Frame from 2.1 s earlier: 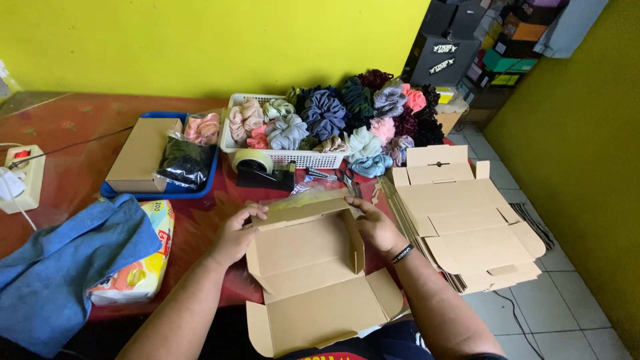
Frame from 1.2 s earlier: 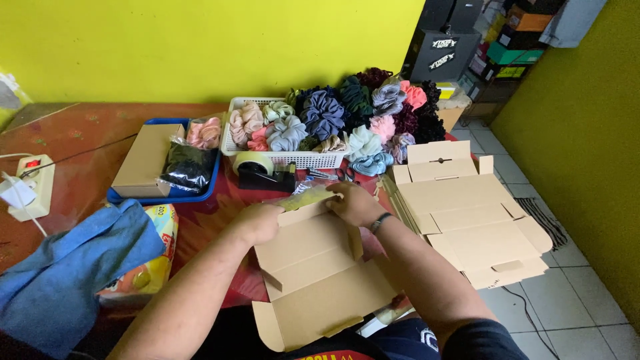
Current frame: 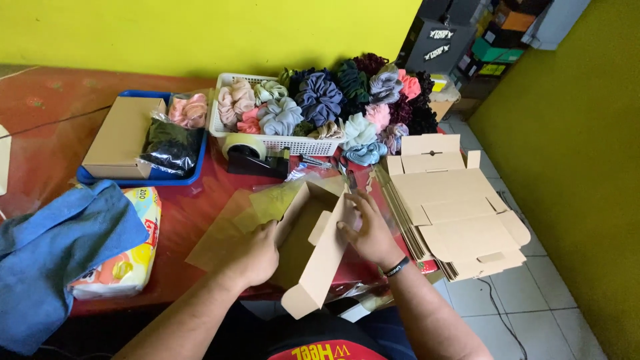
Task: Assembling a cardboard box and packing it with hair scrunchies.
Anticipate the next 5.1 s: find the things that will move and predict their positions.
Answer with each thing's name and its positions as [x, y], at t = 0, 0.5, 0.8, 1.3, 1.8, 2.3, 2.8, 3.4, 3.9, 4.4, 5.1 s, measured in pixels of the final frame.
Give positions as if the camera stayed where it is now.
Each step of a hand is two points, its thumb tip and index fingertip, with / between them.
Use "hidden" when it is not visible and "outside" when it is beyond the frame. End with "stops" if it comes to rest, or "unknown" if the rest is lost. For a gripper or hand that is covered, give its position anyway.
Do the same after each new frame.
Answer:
brown cardboard mailer box: [312, 245] [318, 253] [319, 257] [316, 244] [325, 241] [324, 244] [333, 244] [333, 239] [326, 233] [323, 230] [326, 227]
bagged black scrunchie: [172, 146] [172, 146] [172, 146] [172, 146] [176, 140] [172, 142] [290, 228] [310, 227] [299, 237] [298, 249] [297, 251]
left hand: [270, 245]/[272, 226] [277, 259]/[285, 226] [296, 296]/[286, 253] [262, 238]/[252, 196] [187, 153]/[146, 132] [172, 152]/[146, 138] [274, 243]/[282, 205] [263, 281]/[282, 254] [297, 276]/[274, 264] [300, 282]/[290, 247] [203, 106]/[192, 84]
right hand: [339, 226]/[346, 195] [355, 223]/[363, 200] [343, 266]/[355, 223] [358, 231]/[343, 205] [375, 222]/[356, 205] [374, 220]/[352, 207] [369, 217]/[349, 207] [402, 224]/[394, 209] [298, 258]/[308, 209] [298, 311]/[291, 242] [305, 291]/[292, 253]

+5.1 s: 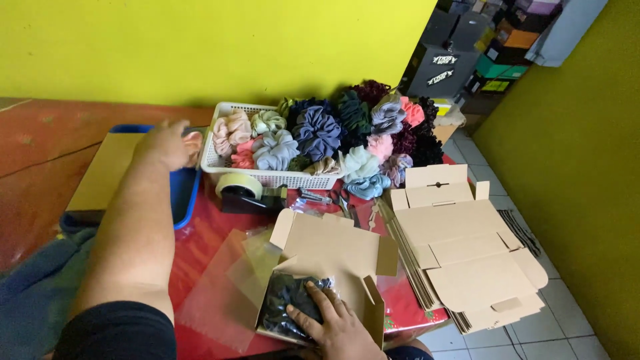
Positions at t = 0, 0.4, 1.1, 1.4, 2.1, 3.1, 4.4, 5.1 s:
brown cardboard mailer box: [325, 275] [325, 277] [337, 280] [329, 283] [327, 290] [314, 290] [312, 296] [304, 287]
bagged black scrunchie: [294, 305] [293, 305] [285, 292] [311, 310] [310, 323] [296, 320] [283, 337] [283, 333]
bagged pink scrunchie: [192, 146] [188, 150] [355, 317] [349, 313] [346, 322] [356, 318] [347, 335] [335, 326]
left hand: [197, 144]/[186, 121] [177, 157]/[173, 147] [345, 314]/[358, 283] [324, 336]/[328, 295] outside/[320, 294] [269, 277]/[264, 253] [264, 295]/[259, 264] [265, 304]/[246, 269]
right hand: [302, 350]/[288, 307] [311, 343]/[289, 306] [351, 345]/[352, 297] [375, 331]/[352, 310] outside/[338, 323] outside/[354, 299] [365, 303]/[340, 311] [336, 324]/[325, 309]

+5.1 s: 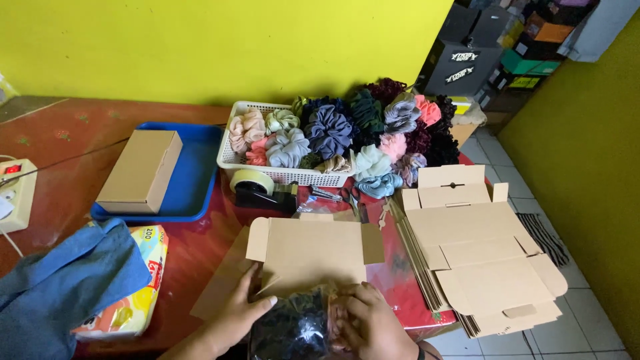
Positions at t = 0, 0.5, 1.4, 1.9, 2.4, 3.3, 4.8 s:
brown cardboard mailer box: [312, 282] [313, 281] [315, 285] [321, 329] [325, 328] [314, 286] [313, 281]
bagged black scrunchie: [290, 325] [295, 327] [298, 335] [295, 341] outside [293, 287] [293, 289]
bagged pink scrunchie: [340, 322] [351, 313] [351, 325] [357, 337] [354, 318] [348, 287] [346, 284]
left hand: [274, 297]/[258, 262] [272, 305]/[256, 270] [277, 310]/[256, 274] [271, 320]/[277, 293] [254, 354]/[261, 302] [286, 300]/[265, 286] [276, 276]/[271, 249]
right hand: [341, 320]/[331, 305] [367, 295]/[367, 276] [359, 291]/[362, 269] [377, 315]/[364, 296] [394, 355]/[382, 302] [356, 295]/[370, 250] [349, 290]/[375, 235]

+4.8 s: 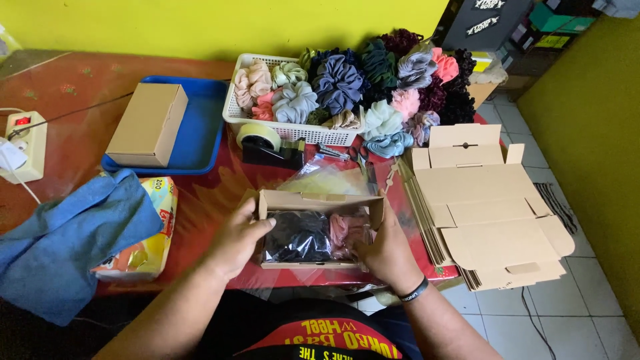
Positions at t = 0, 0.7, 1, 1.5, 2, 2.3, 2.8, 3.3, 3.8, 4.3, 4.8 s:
brown cardboard mailer box: [318, 230] [319, 236] [320, 230] [320, 238] [319, 237] [323, 237] [323, 237] [323, 242] [322, 241] [324, 238] [329, 238]
bagged black scrunchie: [298, 236] [298, 238] [298, 237] [299, 239] [291, 252] [292, 254] [290, 262] [289, 266] [293, 267] hidden hidden
bagged pink scrunchie: [350, 234] [349, 235] [351, 233] [352, 240] [353, 250] [356, 248] hidden hidden hidden hidden hidden
left hand: [281, 223]/[277, 198] [297, 266]/[261, 213] [297, 262]/[265, 219] [293, 257]/[274, 209] [264, 245]/[272, 216] [270, 251]/[274, 215] [268, 255]/[281, 233] [280, 272]/[283, 237] [281, 267]/[284, 243] [325, 270]/[327, 231] [322, 273]/[328, 229]
right hand: [353, 241]/[381, 188] [358, 232]/[363, 205] [376, 204]/[363, 206] [378, 226]/[364, 204] [386, 234]/[369, 218] [391, 230]/[374, 215] [387, 237]/[370, 222] [371, 257]/[371, 225] [361, 272]/[360, 236] [381, 254]/[377, 235] [374, 277]/[377, 264]

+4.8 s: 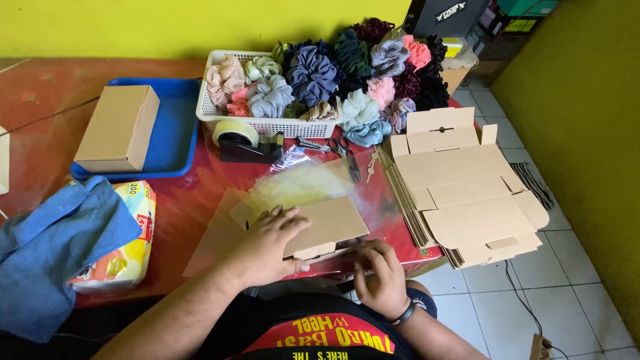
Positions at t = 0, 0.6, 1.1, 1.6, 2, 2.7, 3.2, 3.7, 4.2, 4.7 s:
left hand: [307, 264]/[311, 219] [305, 250]/[313, 218] [305, 268]/[316, 230] [305, 266]/[318, 232] [305, 263]/[318, 232] [303, 254]/[320, 232] [304, 255]/[316, 233] [295, 259]/[298, 249] stops
right hand: [359, 263]/[362, 250] [345, 267]/[344, 244] [325, 263]/[323, 235] [327, 259]/[323, 234] [329, 255]/[320, 240] [327, 250]/[321, 239] [326, 251]/[320, 239] [324, 249]/[323, 237] stops

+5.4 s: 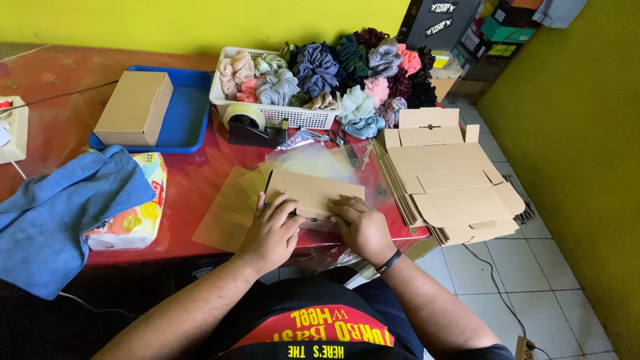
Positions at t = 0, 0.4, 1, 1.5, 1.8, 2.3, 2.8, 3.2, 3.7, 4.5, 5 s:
brown cardboard mailer box: [314, 199] [314, 198] [314, 198] [314, 198] [315, 194] [316, 192] [317, 190] [314, 192] [312, 189] stops
left hand: [296, 227]/[302, 220] [295, 221]/[297, 216] [300, 214]/[300, 210] [294, 213]/[297, 200] [296, 212]/[290, 201] [302, 211]/[304, 198] [298, 213]/[304, 201] [294, 216]/[301, 199] [296, 212]/[295, 211] [302, 207]/[296, 211] [300, 204]/[294, 200]
right hand: [331, 215]/[329, 210] [329, 216]/[329, 212] [318, 216]/[318, 212] [319, 213]/[320, 209] [321, 218]/[321, 215] [318, 224]/[320, 214] [320, 219]/[318, 214] [325, 217]/[318, 215] [321, 209]/[325, 209] [316, 208]/[321, 206] [318, 223]/[320, 209]

